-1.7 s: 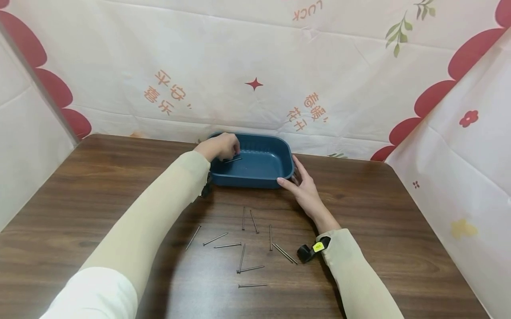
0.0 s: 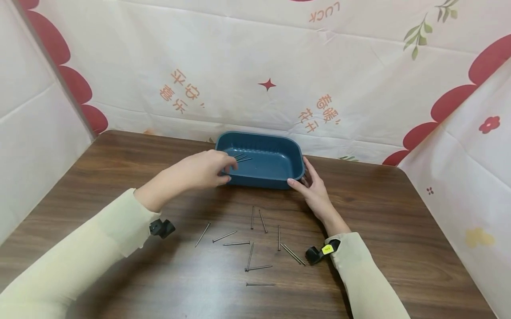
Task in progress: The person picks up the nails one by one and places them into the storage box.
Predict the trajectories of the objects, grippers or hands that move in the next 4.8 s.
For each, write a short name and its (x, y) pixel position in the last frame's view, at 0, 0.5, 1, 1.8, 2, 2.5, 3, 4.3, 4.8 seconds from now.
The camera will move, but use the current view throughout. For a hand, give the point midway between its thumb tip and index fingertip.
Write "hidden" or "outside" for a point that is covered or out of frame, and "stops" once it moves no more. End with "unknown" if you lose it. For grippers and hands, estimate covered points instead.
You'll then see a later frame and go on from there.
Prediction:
metal nail: (202, 234) (202, 234) (202, 234) (203, 231) (203, 231) (205, 228) (206, 224) (216, 213) (228, 189)
left hand: (240, 175) (230, 197) (215, 231) (209, 232) (205, 232) (206, 229) (209, 226) (219, 215) (232, 190)

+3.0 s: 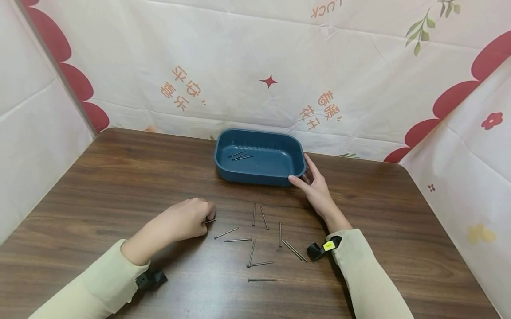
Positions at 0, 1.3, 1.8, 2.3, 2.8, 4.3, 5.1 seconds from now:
metal nail: (208, 222) (218, 210) (230, 186) (239, 165) (246, 152) (251, 156) (244, 156)
left hand: (210, 223) (221, 212) (233, 187) (246, 167) (254, 153) (258, 155) (259, 143)

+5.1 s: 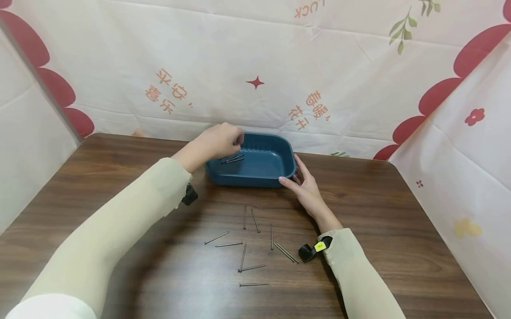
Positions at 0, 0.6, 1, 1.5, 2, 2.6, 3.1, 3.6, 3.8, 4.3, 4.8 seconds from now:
metal nail: (217, 237) (217, 237) (217, 237) (217, 237) (217, 237) (223, 234) hidden hidden hidden (224, 232) (224, 230)
left hand: (248, 145) (236, 166) (233, 184) (233, 197) (227, 225) (226, 235) (228, 232) (228, 233) (227, 231) (225, 234) (225, 230)

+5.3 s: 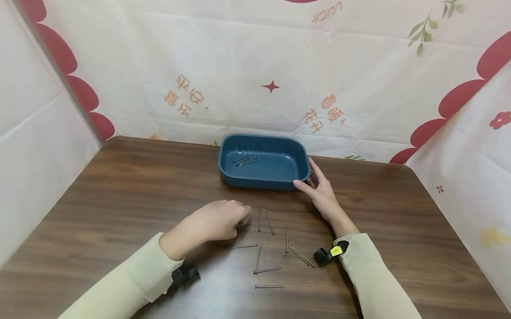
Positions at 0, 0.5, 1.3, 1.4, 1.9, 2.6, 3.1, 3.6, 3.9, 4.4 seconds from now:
metal nail: (241, 224) (238, 197) (251, 156) (251, 153) (249, 155) (247, 157) (247, 158) (244, 159) hidden hidden
left hand: (242, 224) (244, 197) (257, 157) (258, 154) (254, 151) (254, 158) (255, 158) (258, 149) (257, 153) (254, 168)

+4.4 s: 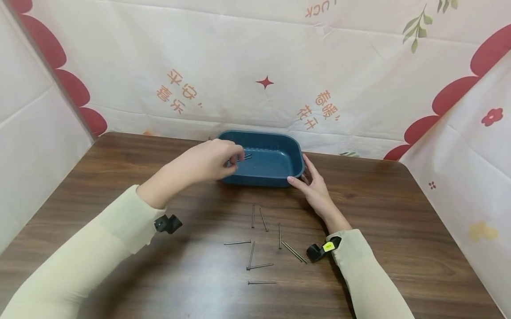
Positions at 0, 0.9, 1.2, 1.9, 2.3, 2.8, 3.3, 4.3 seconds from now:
left hand: (247, 165) (245, 217) (244, 231) (245, 237) (246, 241) stops

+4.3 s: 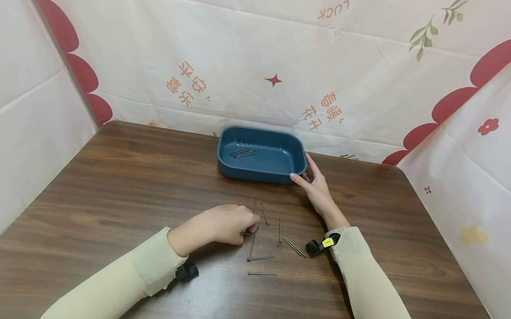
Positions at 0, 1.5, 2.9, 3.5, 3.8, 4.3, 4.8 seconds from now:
metal nail: (248, 233) (257, 187) (260, 157) (257, 158) (255, 158) stops
left hand: (251, 233) (262, 187) (267, 158) (264, 160) (268, 156) (269, 145) (261, 176)

